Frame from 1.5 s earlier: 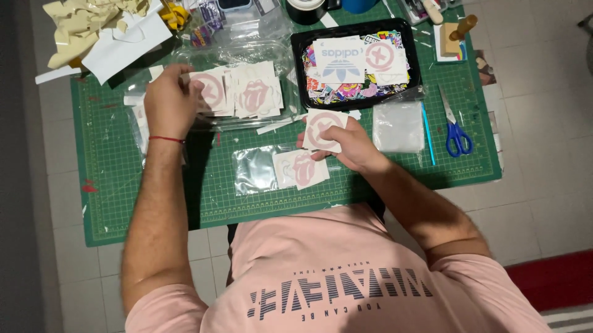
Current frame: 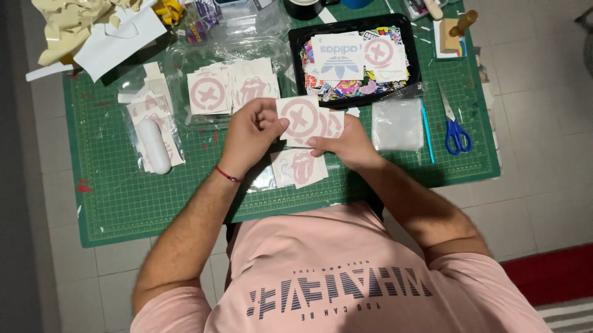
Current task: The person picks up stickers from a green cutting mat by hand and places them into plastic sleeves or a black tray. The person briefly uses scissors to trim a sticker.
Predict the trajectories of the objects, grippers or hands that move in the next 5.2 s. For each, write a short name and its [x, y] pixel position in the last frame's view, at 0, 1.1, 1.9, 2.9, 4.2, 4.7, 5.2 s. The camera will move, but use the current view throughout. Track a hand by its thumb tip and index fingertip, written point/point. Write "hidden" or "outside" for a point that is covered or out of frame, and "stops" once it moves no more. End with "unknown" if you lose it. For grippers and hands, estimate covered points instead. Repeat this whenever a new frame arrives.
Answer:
red circled-X sticker: [332, 125] [336, 124] [323, 123] [319, 160] [352, 149] [336, 159] [339, 155]
red circled-X sticker: [299, 119] [305, 126] [209, 91] stops
left hand: [283, 122]/[277, 106] [291, 144]/[293, 140] [196, 82]/[191, 63] [295, 154]/[304, 134] [320, 165]/[314, 165] stops
right hand: [306, 142]/[311, 128] [311, 135]/[314, 118] [334, 118]/[333, 123] [329, 159]/[326, 147] [365, 154]/[367, 137] [349, 163]/[346, 149] [347, 160]/[351, 143]

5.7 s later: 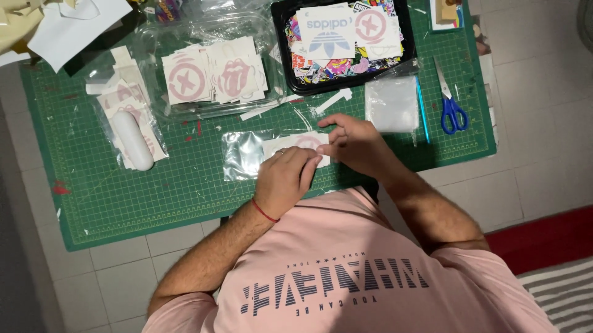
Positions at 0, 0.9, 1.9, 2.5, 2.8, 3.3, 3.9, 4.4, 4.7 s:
red circled-X sticker: [310, 146] [296, 153] stops
stack of blue Adidas stickers: [325, 31] [325, 31] [325, 30] outside [428, 5] [401, 21] [316, 103] [311, 99] [309, 100]
blue Adidas sticker: hidden hidden hidden [320, 25] [324, 25] [327, 9] [292, 106] [227, 77] [236, 70]
left hand: [318, 158]/[315, 158] [322, 160]/[316, 159] [322, 161]/[320, 159] [314, 140]/[310, 137] [315, 57]/[315, 56] [312, 37]/[307, 26] [283, 107]/[293, 109] [223, 85]/[201, 60] [230, 69]/[204, 38]
right hand: [321, 150]/[321, 126] [342, 82]/[341, 67] [335, 54]/outside outside [427, 12]/outside [405, 31]/[400, 16] [324, 104]/[313, 89] [317, 103]/[314, 87] [316, 106]/[313, 79]

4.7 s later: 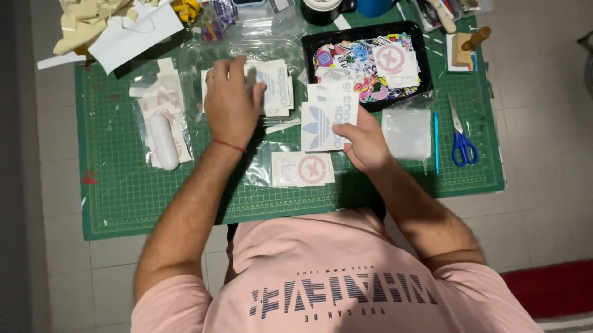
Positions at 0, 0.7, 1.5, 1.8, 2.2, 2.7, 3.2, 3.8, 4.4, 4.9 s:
stack of blue Adidas stickers: [329, 120] [326, 105] [327, 102] [319, 103] [297, 90] [280, 89] [276, 86] [269, 88] stops
blue Adidas sticker: hidden hidden hidden [311, 106] [228, 78] [225, 84] [222, 89] [222, 86] [230, 74] [226, 86]
left hand: [262, 85]/[244, 57] [290, 90]/[278, 76] [263, 78]/[246, 47] [301, 105]/[285, 86] [217, 80]/[202, 60] [245, 87]/[240, 78] [206, 77]/[192, 56] [212, 90]/[190, 61] [237, 81]/[221, 59] [273, 96]/[266, 77]
right hand: [335, 126]/[335, 102] [330, 116]/[327, 98] [335, 111]/[332, 98] [322, 112]/[322, 97] [313, 98]/[308, 87] [290, 97]/[288, 83] [290, 95]/[282, 84] [394, 55]/[408, 45] [383, 74]/[408, 59] [383, 72]/[384, 46]

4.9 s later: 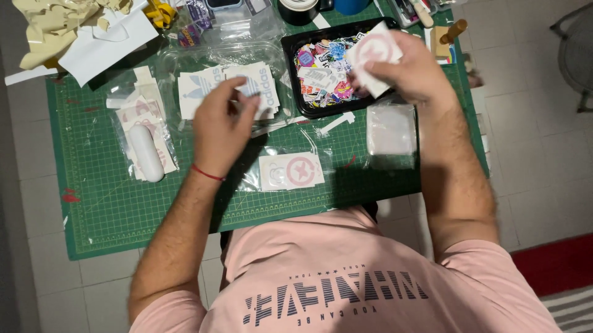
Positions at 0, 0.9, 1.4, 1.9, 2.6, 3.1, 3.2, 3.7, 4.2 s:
red circled-X sticker: [374, 53] [211, 101] stops
red circled-X sticker: hidden [314, 130] [265, 92] [254, 91] stops
white sticker with faint outline: hidden hidden [328, 122] [321, 141] [274, 129] [298, 171] [303, 172] [309, 172] [309, 172]
white sticker with faint outline: hidden hidden hidden [338, 133] [319, 158] [315, 172] stops
left hand: [257, 100]/[248, 81] [200, 87]/[194, 85] [263, 99]/[253, 75] [317, 136]/[315, 123] [265, 137]/[264, 140] [291, 174]/[289, 157] [295, 175]/[297, 157] [299, 177]/[293, 162] [310, 180]/[290, 155]
right hand: [366, 71]/[365, 45] [315, 135]/[298, 125] [322, 130]/[306, 114] [330, 143]/[314, 98] [327, 147]/[324, 134] [329, 143]/[332, 142] [345, 135]/[349, 132] [401, 80]/[403, 63] [395, 71]/[386, 43]

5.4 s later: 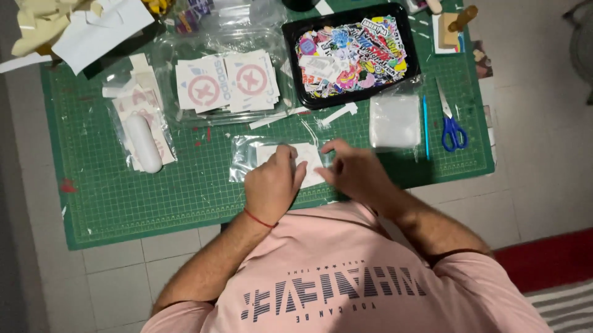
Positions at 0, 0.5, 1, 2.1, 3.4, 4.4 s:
bunch of small white Nike stickers: [318, 68] [318, 67] [331, 58] [308, 151] [347, 146] [308, 97]
left hand: [302, 164]/[290, 157] [306, 167]/[294, 159] [305, 167]/[295, 158] [298, 142]/[288, 118] [301, 157]/[303, 147] [256, 79]/[231, 45]
right hand: [322, 173]/[325, 155] [324, 84]/[320, 55] [339, 75]/[334, 64] [302, 168]/[303, 153] [340, 147]/[339, 129] [295, 108]/[291, 90]

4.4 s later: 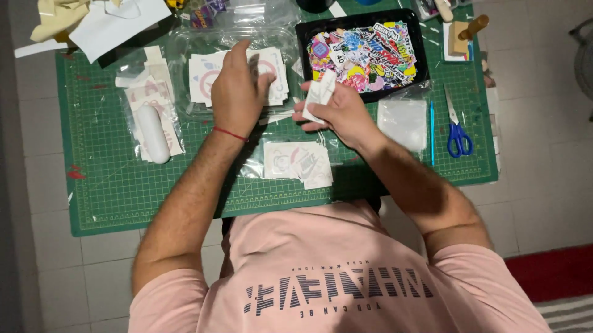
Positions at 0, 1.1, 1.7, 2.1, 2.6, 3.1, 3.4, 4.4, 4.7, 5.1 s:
white sticker with faint print: [316, 169] [316, 169] [321, 175] [326, 180] [332, 181] [332, 180] [327, 162] [332, 161] [333, 162] [387, 132]
bunch of small white Nike stickers: [320, 96] [321, 150] [317, 169] [319, 172] [323, 173] [329, 169] [322, 158] [323, 161] [325, 162] [383, 134]
left hand: [269, 77]/[247, 42] [306, 164]/[304, 158] [313, 181]/[305, 162] [324, 191]/[297, 149] [303, 172]/[300, 146] [296, 171]/[286, 140] [319, 168]/[316, 141] [314, 162]/[318, 149] [315, 164]/[322, 149] [341, 174]/[328, 165]
right hand: [306, 106]/[304, 89] [331, 150]/[328, 135] [318, 189]/[305, 155] [333, 187]/[310, 158] [326, 188]/[321, 167] [329, 178]/[322, 168] [318, 163]/[321, 154] [324, 166]/[323, 157] [325, 166]/[324, 157] [397, 146]/[402, 135]

